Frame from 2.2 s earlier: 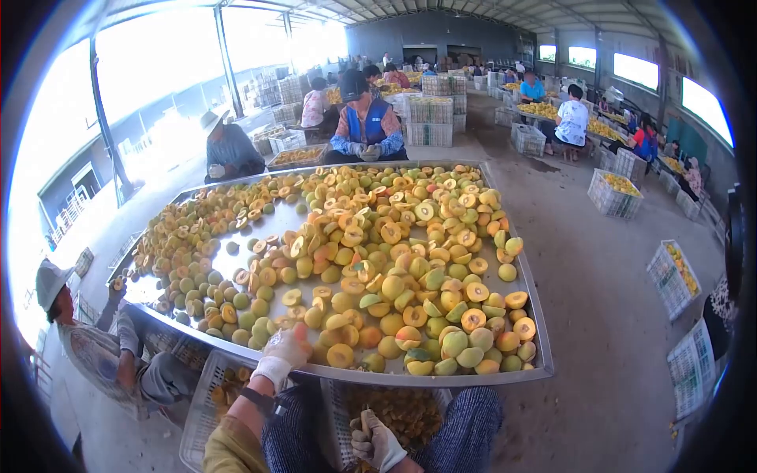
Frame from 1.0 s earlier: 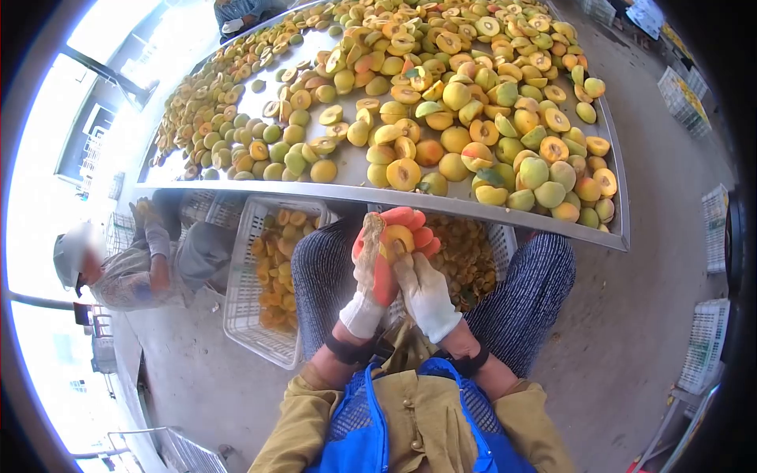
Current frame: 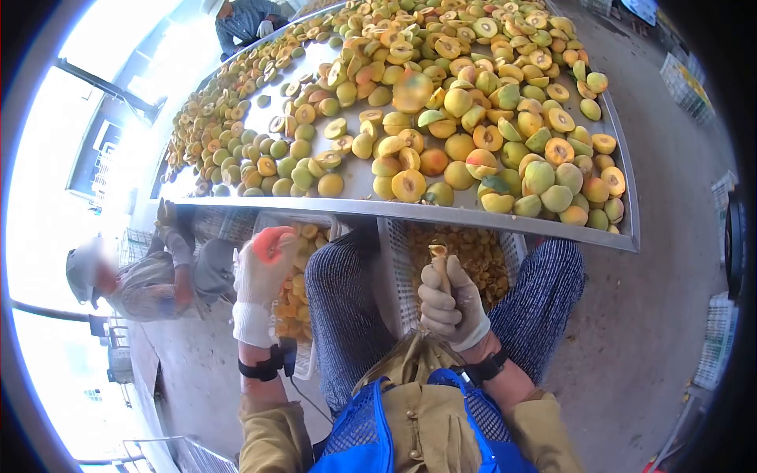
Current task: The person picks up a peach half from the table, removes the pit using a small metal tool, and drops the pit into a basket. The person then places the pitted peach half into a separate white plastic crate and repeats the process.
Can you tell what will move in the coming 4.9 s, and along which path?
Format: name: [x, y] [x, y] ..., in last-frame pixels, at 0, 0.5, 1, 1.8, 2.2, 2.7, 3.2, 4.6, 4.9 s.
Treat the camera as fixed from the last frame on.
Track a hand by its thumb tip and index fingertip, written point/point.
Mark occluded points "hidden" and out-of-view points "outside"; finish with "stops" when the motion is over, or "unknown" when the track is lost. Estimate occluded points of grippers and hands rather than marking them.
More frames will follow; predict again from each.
small metal pitting tool: [440, 265] [428, 262] [421, 258] [409, 273] [419, 267] [401, 279] [401, 287] hidden hidden
yellow peach half: [408, 186] [415, 180] [400, 253] [414, 264] [419, 263] [402, 271] [397, 285] hidden hidden
left hand: [290, 235]/[290, 236] [413, 188]/[406, 171] [401, 233]/[411, 216] [392, 245]/[417, 240] [390, 254]/[414, 229] [381, 255]/[409, 247] [390, 250]/[414, 253] [416, 246]/[426, 246] [417, 238]/[428, 236]
right hand: [457, 257]/[442, 284] [435, 260]/[418, 282] [418, 272]/[418, 274] [404, 287]/[418, 281] [416, 278]/[412, 277] [400, 291]/[411, 289] [399, 299]/[404, 294] [416, 290]/[404, 286] [418, 287]/[407, 278]

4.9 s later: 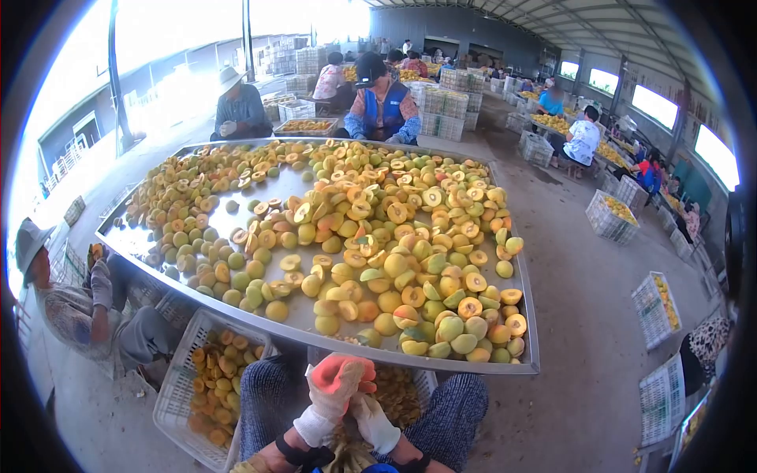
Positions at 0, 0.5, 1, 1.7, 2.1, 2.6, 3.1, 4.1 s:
small metal pitting tool: hidden hidden hidden [369, 414] [348, 401] [365, 382] [352, 387] [347, 392]
yellow peach half: [325, 307] [325, 307] [325, 307] [325, 307] [325, 307] [313, 308] [344, 378] [346, 385]
left hand: [357, 365]/[363, 365] [398, 375]/[399, 367] [416, 354]/[420, 360] [347, 351]/[375, 372] [276, 328]/[276, 320] [313, 301]/[315, 297] [343, 369]/[356, 358] [339, 376]/[358, 365]
right hand: [348, 403]/[339, 397] [368, 399]/[355, 393] [398, 384]/[376, 395] [389, 401]/[379, 431] [359, 395]/[348, 411] [378, 380]/[352, 388] [353, 393]/[344, 400] [347, 401]/[337, 405]

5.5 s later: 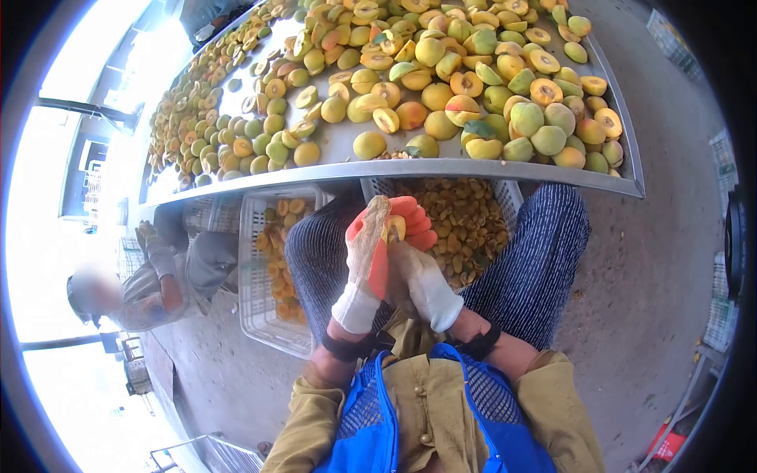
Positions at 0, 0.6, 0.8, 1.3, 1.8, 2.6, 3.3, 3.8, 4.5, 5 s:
small metal pitting tool: [394, 238] [399, 242] [403, 238] [415, 229] [426, 219] [425, 220] [400, 230] [402, 239] [438, 223] [425, 231]
yellow peach half: [395, 227] [396, 233] [376, 230] [326, 222] [279, 214] hidden hidden hidden hidden hidden
yellow peach half: [369, 145] [369, 145] [369, 145] [369, 145] [369, 145] [329, 150] [398, 219] [404, 226] [336, 203] hidden
yellow peach half: [371, 103] [371, 103] [371, 103] [371, 103] [371, 103] [371, 103] [371, 103] [371, 103] [371, 103] [393, 115]
left hand: [381, 202]/[408, 203] [382, 211]/[403, 196] [396, 219]/[406, 214] [423, 202]/[431, 213] [259, 184]/[291, 180] [299, 135]/[322, 115] [377, 201]/[397, 190] [391, 206]/[410, 200] [321, 164]/[347, 168] [397, 131]/[405, 116]
right hand: [395, 250]/[381, 255] [401, 246]/[383, 254] [399, 263]/[384, 266] [414, 237]/[415, 274] [435, 212]/[421, 244] [433, 217]/[412, 242] [394, 241]/[400, 240] [398, 244]/[396, 244] [446, 218]/[443, 251] [436, 222]/[419, 248]

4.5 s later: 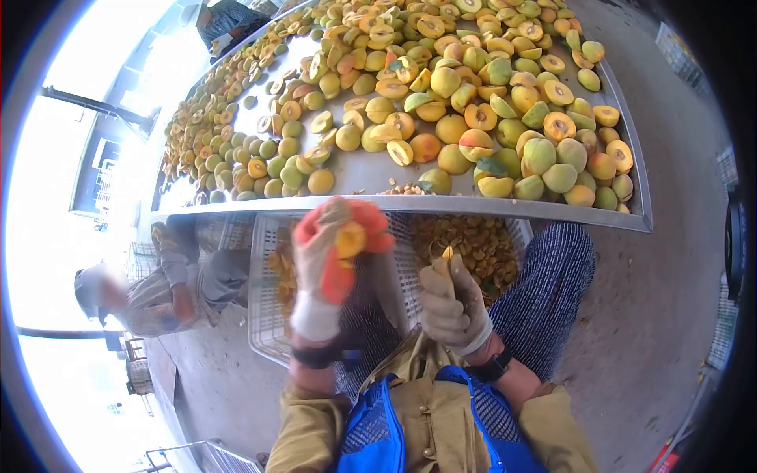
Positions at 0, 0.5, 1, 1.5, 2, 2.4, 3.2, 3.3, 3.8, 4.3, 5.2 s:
small metal pitting tool: [447, 265] [434, 267] [449, 246] [415, 265] [414, 277] [419, 278] [426, 279] [431, 276] [455, 250] [422, 273] hidden
yellow peach half: [386, 134] [408, 146] [412, 193] [415, 255] [415, 270] [419, 276] hidden hidden hidden hidden hidden
yellow peach half: [400, 151] [400, 151] [400, 151] [400, 151] [400, 151] [400, 151] [400, 151] [399, 149] [431, 264] [415, 264] [419, 273]
left hand: [335, 205]/[360, 208] [411, 165]/[419, 150] [427, 245]/[430, 233] [396, 245]/[417, 232] [401, 260]/[425, 251] [416, 255]/[432, 260] [369, 178]/[355, 146] [403, 161]/[396, 131] [414, 269]/[433, 239] [392, 240]/[411, 226] [408, 247]/[415, 227]
right hand: [455, 260]/[450, 293] [445, 259]/[427, 284] [433, 255]/[432, 252] [413, 285]/[416, 284] [414, 289]/[406, 292] [420, 286]/[406, 311] [437, 264]/[420, 285] [440, 262]/[421, 284] [452, 256]/[432, 270] [422, 283]/[424, 286] [417, 293]/[412, 298]

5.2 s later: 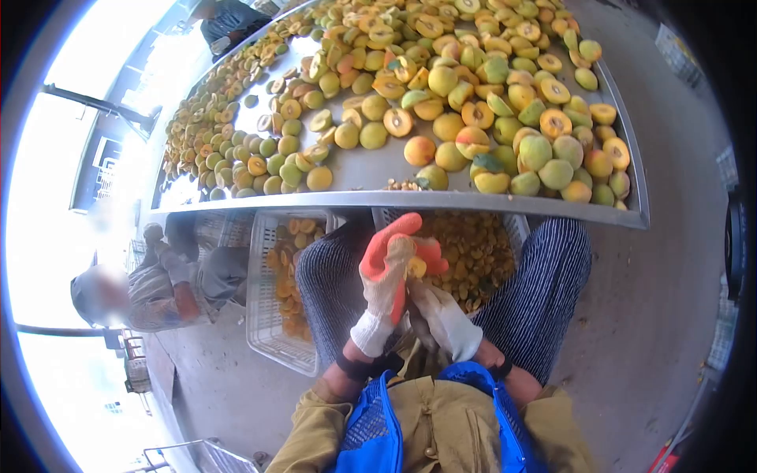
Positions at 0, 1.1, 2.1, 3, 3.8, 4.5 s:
small metal pitting tool: hidden [448, 258] [430, 255] [447, 230] [421, 262] [415, 269]
yellow peach half: [414, 266] [311, 226] hidden hidden hidden hidden
yellow peach half: [347, 135] [347, 135] [364, 142] [427, 239] [416, 255] [420, 258]
left hand: [403, 240]/[411, 222] [301, 182]/[319, 178] [376, 149]/[372, 124] [423, 239]/[429, 215] [400, 240]/[419, 222] [412, 247]/[429, 233]
right hand: [412, 287]/[408, 293] [465, 249]/[462, 280] [434, 263]/[414, 276] [438, 251]/[442, 251] [423, 273]/[422, 275] [419, 277]/[414, 284]

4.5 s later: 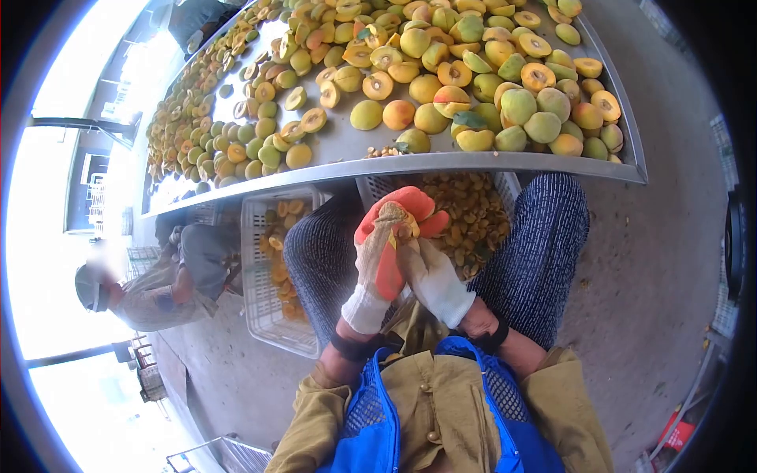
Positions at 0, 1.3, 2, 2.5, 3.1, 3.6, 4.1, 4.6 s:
small metal pitting tool: [402, 236] hidden [397, 157] [316, 167] [405, 184] [431, 167] [415, 203] [448, 179]
yellow peach half: [312, 119] [312, 119] [312, 119] [312, 119] [324, 90] [343, 136] [379, 224] [337, 197]
left hand: [392, 212]/[411, 196] [333, 245]/[362, 217] [302, 307]/[315, 227] [404, 262]/[434, 256] [318, 116]/[317, 93] [401, 195]/[399, 131] [381, 220]/[381, 181] [296, 177]/[334, 153]
right hand: [406, 244]/[403, 253] [358, 270]/[353, 281] [425, 137]/[374, 168] [322, 175]/[326, 164] [396, 191]/[395, 203] [441, 167]/[415, 181] [397, 238]/[392, 210] [449, 178]/[431, 195]

